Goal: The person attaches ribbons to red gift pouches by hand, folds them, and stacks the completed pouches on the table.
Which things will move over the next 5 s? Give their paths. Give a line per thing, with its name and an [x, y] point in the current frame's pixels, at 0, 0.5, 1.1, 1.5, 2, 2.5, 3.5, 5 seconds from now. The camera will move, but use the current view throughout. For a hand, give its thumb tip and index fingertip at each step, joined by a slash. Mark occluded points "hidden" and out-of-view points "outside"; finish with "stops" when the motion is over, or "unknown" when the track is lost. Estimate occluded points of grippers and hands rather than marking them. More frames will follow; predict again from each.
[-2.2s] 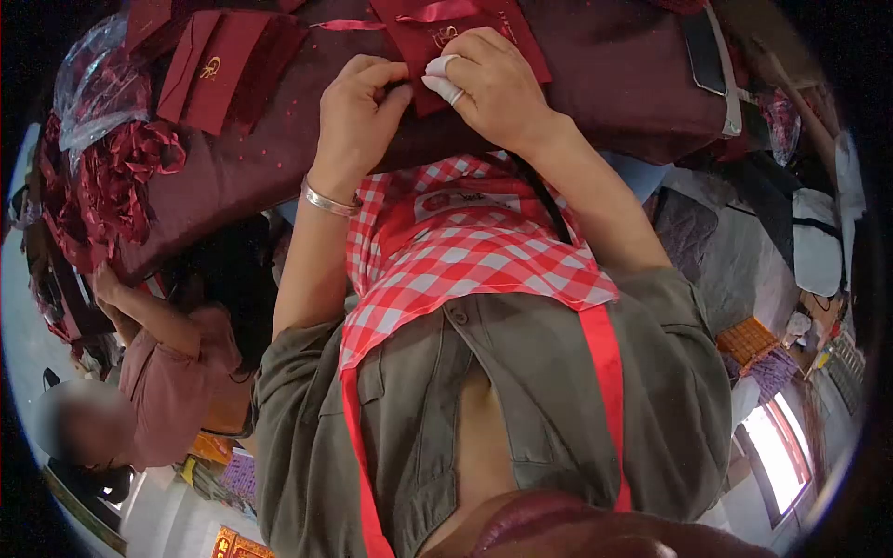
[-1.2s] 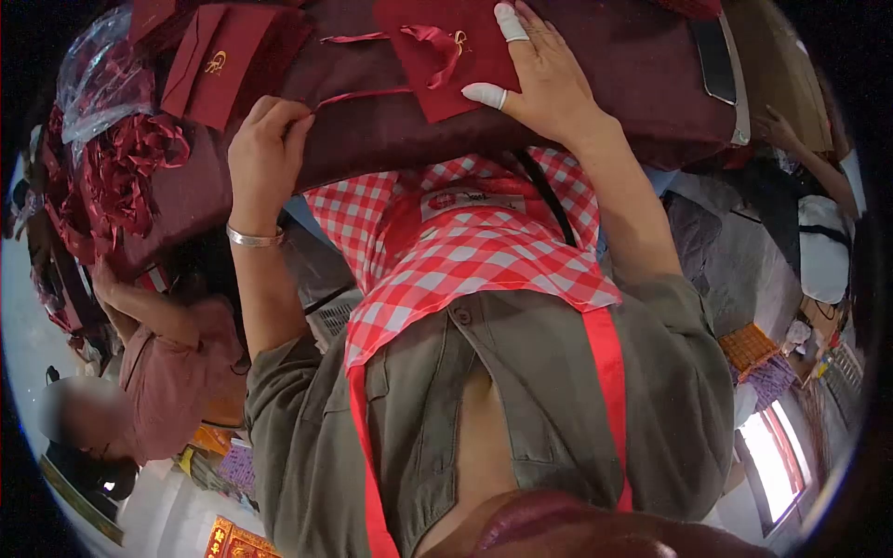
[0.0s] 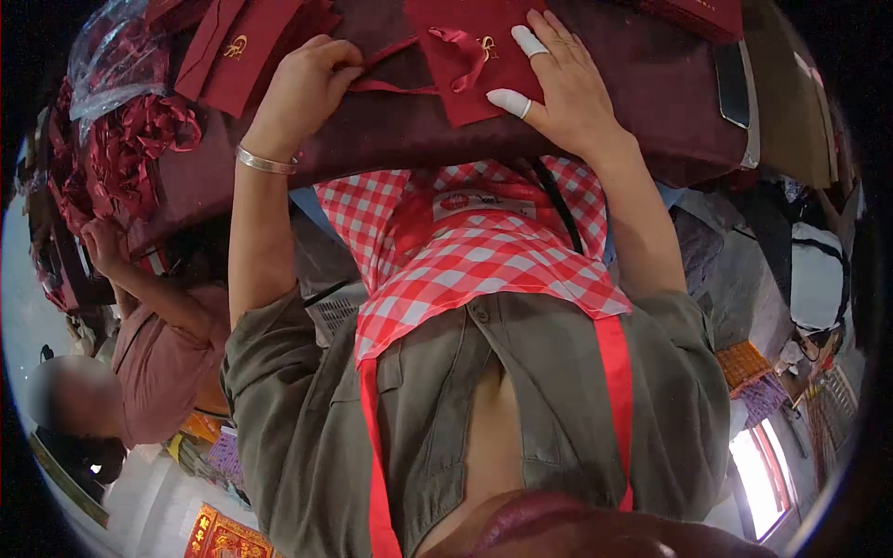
red gift pouch with gold logo: [479, 53] [479, 53] [478, 55] [492, 58] [503, 56] stops
red satin ribbon: [419, 60] [416, 63] [406, 65] [400, 48] [408, 43] [401, 52] [419, 17] [423, 37]
left hand: [350, 64]/[357, 55] [353, 90]/[354, 75] [337, 94]/[331, 83] [438, 80]/[423, 60] [454, 83]/[449, 69] [414, 89]/[413, 66] [413, 69]/[418, 55] [414, 106]/[414, 104]
right hand: [503, 89]/[505, 34] [503, 90]/[505, 36] [502, 92]/[504, 36] [485, 107]/[510, 47] [483, 108]/[509, 50] [481, 93]/[457, 61] [462, 82]/[468, 72] [462, 98]/[466, 86]

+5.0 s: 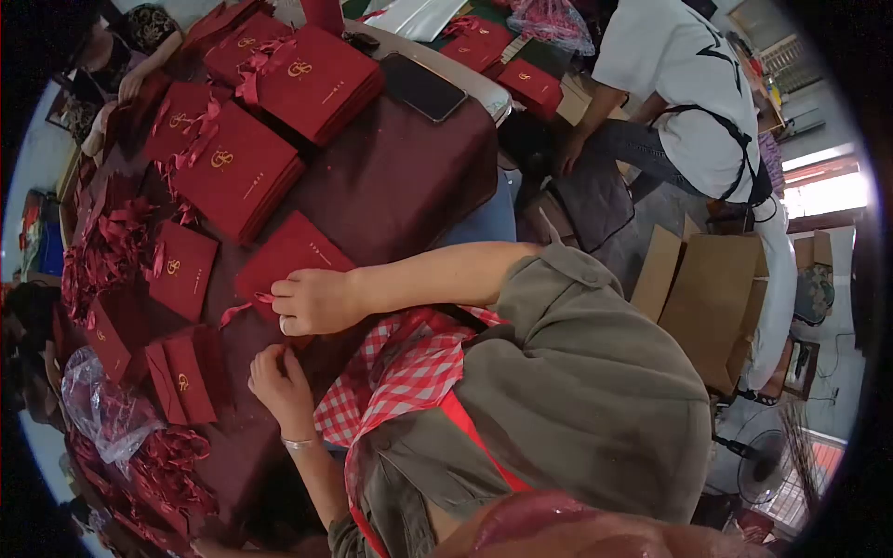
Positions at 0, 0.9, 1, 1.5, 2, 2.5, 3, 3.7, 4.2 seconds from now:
red satin ribbon: [254, 312] [248, 314] [251, 318] [254, 319] [257, 311] [280, 322] stops
left hand: [285, 352]/[284, 351] [261, 340]/[258, 336] [257, 351]/[253, 343] [245, 346]/[232, 340] [255, 324]/[225, 308] [279, 359]/[267, 346] [272, 359]/[267, 354] [263, 357]/[256, 348] [263, 356]/[257, 352]
right hand: [300, 326]/[295, 318] [294, 324]/[280, 316] [298, 325]/[286, 317] [293, 324]/[290, 312] [302, 329]/[304, 317] [315, 319]/[301, 305] [317, 317]/[302, 302] [323, 315]/[306, 302] [323, 317]/[292, 298]

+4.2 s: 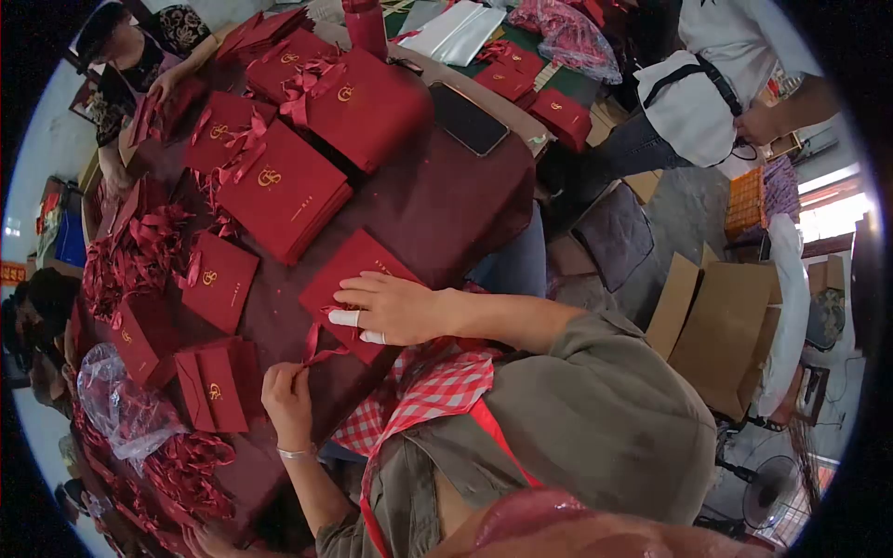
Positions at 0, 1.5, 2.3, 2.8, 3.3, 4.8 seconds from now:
red gift pouch with gold logo: [363, 290] [363, 290] [350, 300] [327, 397] [328, 340] [323, 350]
red satin ribbon: [321, 345] [291, 350] [291, 350] [300, 464] [272, 358] [264, 347]
red satin ribbon: hidden hidden [226, 459] [235, 459] hidden [331, 346]
left hand: [302, 372]/[296, 368] [225, 447]/[221, 452] [258, 458]/[255, 459] [248, 471]/[242, 469] [316, 424]/[318, 427] [297, 344]/[275, 343]
right hand: [366, 338]/[337, 319] [372, 341]/[351, 324] [392, 351]/[357, 332] [325, 362]/[292, 347] [340, 436]/[298, 409] [336, 325]/[314, 318]

